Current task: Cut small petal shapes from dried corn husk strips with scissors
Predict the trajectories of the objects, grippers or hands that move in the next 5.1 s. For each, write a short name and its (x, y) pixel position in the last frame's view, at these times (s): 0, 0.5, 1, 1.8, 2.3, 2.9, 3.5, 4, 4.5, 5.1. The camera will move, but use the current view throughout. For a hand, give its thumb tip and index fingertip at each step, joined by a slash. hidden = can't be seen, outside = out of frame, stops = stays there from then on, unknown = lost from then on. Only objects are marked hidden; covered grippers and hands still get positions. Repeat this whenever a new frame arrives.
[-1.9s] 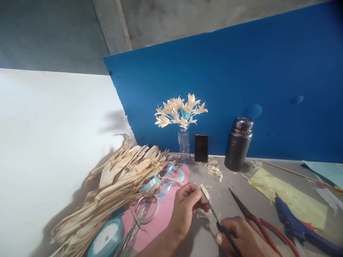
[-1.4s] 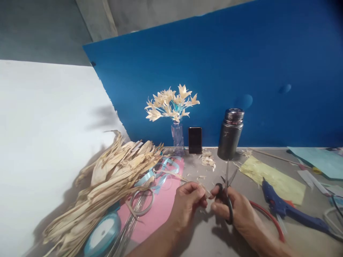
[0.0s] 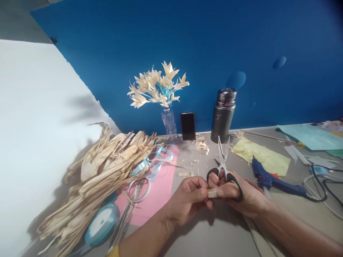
black-handled scissors: (223, 169) (222, 169) (223, 170) (223, 172) (225, 172) (217, 172) (215, 175) (204, 190) (205, 191) (223, 172)
small corn husk piece: (212, 193) (214, 194) (211, 190) (208, 186) (206, 180) (205, 188) (196, 175) (188, 171) (187, 170) (204, 182)
left hand: (208, 190)/(204, 194) (212, 191)/(205, 195) (207, 186)/(203, 193) (207, 182)/(200, 191) (208, 182)/(201, 186) (211, 194)/(205, 193) (200, 174)/(198, 181) (190, 169)/(188, 175) (191, 170)/(188, 176) (207, 183)/(201, 186)
right hand: (215, 193)/(219, 188) (212, 188)/(214, 187) (211, 189)/(212, 187) (209, 185)/(209, 180) (207, 180)/(211, 178) (207, 187)/(209, 185) (203, 185)/(208, 188) (198, 201)/(211, 215) (197, 201)/(218, 217) (206, 177)/(210, 179)

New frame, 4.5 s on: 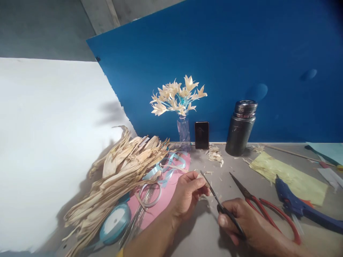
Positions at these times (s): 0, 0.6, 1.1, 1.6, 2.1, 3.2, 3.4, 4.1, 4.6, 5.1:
black-handled scissors: (221, 206) (242, 188) (219, 199) (223, 197) (241, 188) (223, 197) (221, 199) stops
small corn husk piece: (203, 180) (220, 196) (211, 182) (211, 185) (219, 192) (207, 179) stops
left hand: (207, 181)/(203, 186) (225, 197)/(217, 200) (215, 188)/(209, 194) (213, 188)/(208, 193) (221, 196)/(215, 194) (212, 183)/(208, 187) (211, 182)/(208, 187) (213, 183)/(207, 189) (210, 185)/(206, 190) (210, 182)/(207, 188)
right hand: (212, 216)/(236, 239) (223, 191)/(226, 193) (212, 206)/(221, 232) (214, 202)/(225, 223) (223, 194)/(227, 194) (218, 202)/(221, 223) (218, 206)/(220, 229) (212, 210)/(225, 229) (212, 210)/(229, 232) (216, 207)/(224, 228)

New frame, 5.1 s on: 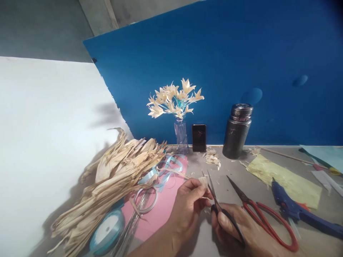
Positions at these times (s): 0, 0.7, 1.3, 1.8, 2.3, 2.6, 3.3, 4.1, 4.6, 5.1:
black-handled scissors: (218, 206) (217, 207) (225, 199) (240, 193) (218, 214) (219, 215) (219, 214) (219, 213) (219, 212) (237, 194)
small corn husk piece: (204, 182) (203, 183) (206, 192) (219, 199) (201, 188) (200, 188) (200, 187) (200, 187) (201, 186) (218, 202)
left hand: (207, 186)/(204, 193) (207, 188)/(203, 194) (207, 191)/(200, 191) (217, 197)/(211, 199) (199, 186)/(196, 188) (197, 186)/(195, 187) (198, 185)/(196, 187) (198, 184)/(195, 187) (199, 184)/(195, 187) (216, 199)/(213, 203)
right hand: (213, 213)/(221, 235) (213, 214)/(226, 242) (221, 210)/(229, 229) (219, 200)/(224, 199) (215, 223)/(227, 246) (212, 230)/(236, 252) (213, 228)/(235, 247) (211, 226)/(237, 244) (216, 227)/(236, 243) (219, 203)/(223, 201)

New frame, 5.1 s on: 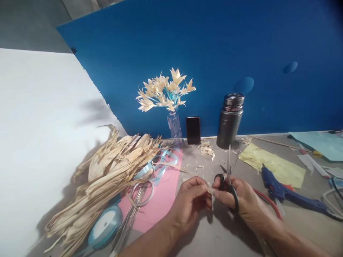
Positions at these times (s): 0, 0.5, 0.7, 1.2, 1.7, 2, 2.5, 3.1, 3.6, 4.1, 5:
black-handled scissors: (228, 181) (233, 177) (233, 177) (209, 195) (209, 195) (209, 196) (209, 196) (209, 196) (210, 196) (216, 203) (218, 201)
small corn husk piece: (211, 190) (215, 188) (216, 187) (198, 173) (197, 173) (197, 173) (197, 174) (197, 175) (198, 175) (196, 183) (196, 181)
left hand: (208, 187)/(205, 192) (215, 192)/(207, 192) (219, 197)/(211, 196) (202, 179)/(198, 185) (203, 180)/(198, 183) (202, 180)/(197, 182) (202, 180)/(197, 183) (201, 180)/(195, 183) (200, 179)/(194, 182) (195, 182)/(192, 183) (197, 181)/(193, 183)
right hand: (212, 191)/(215, 189) (217, 184)/(217, 181) (216, 183)/(216, 182) (200, 206)/(212, 222) (202, 207)/(216, 221) (204, 205)/(218, 222) (202, 206)/(216, 222) (204, 208)/(219, 224) (204, 208)/(220, 224) (220, 217)/(235, 232) (215, 215)/(236, 228)

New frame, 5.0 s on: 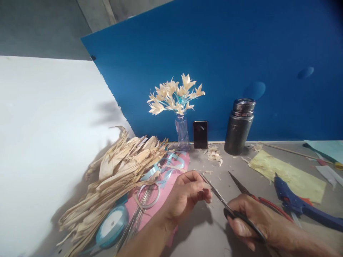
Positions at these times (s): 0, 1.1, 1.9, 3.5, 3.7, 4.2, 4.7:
black-handled scissors: (228, 209) (228, 209) (229, 211) hidden (227, 206) (230, 191) (226, 208)
small corn husk piece: (206, 186) (206, 187) (208, 189) (209, 187) (210, 186) (215, 188) (211, 191)

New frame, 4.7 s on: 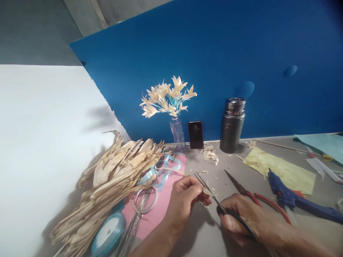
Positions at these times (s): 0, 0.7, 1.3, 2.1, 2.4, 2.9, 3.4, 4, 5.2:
black-handled scissors: (221, 207) (236, 183) (236, 185) (238, 181) (230, 183) (214, 202) (214, 205) stops
small corn husk piece: (206, 191) (219, 196) (221, 195) (222, 196) (211, 185) (202, 181) (203, 181) (202, 182) (203, 184)
left hand: (204, 185)/(202, 193) (216, 197)/(214, 201) (221, 199)/(215, 202) (224, 201)/(218, 202) (213, 191)/(207, 191) (204, 184)/(198, 185) (206, 187)/(200, 190) (206, 191)/(200, 190) (205, 193)/(198, 191)
right hand: (221, 219)/(242, 235) (220, 197)/(223, 193) (220, 199)/(221, 192) (223, 194)/(224, 190) (218, 191)/(220, 201) (208, 219)/(215, 235) (206, 224)/(218, 230) (208, 220)/(224, 234) (207, 221)/(228, 234)

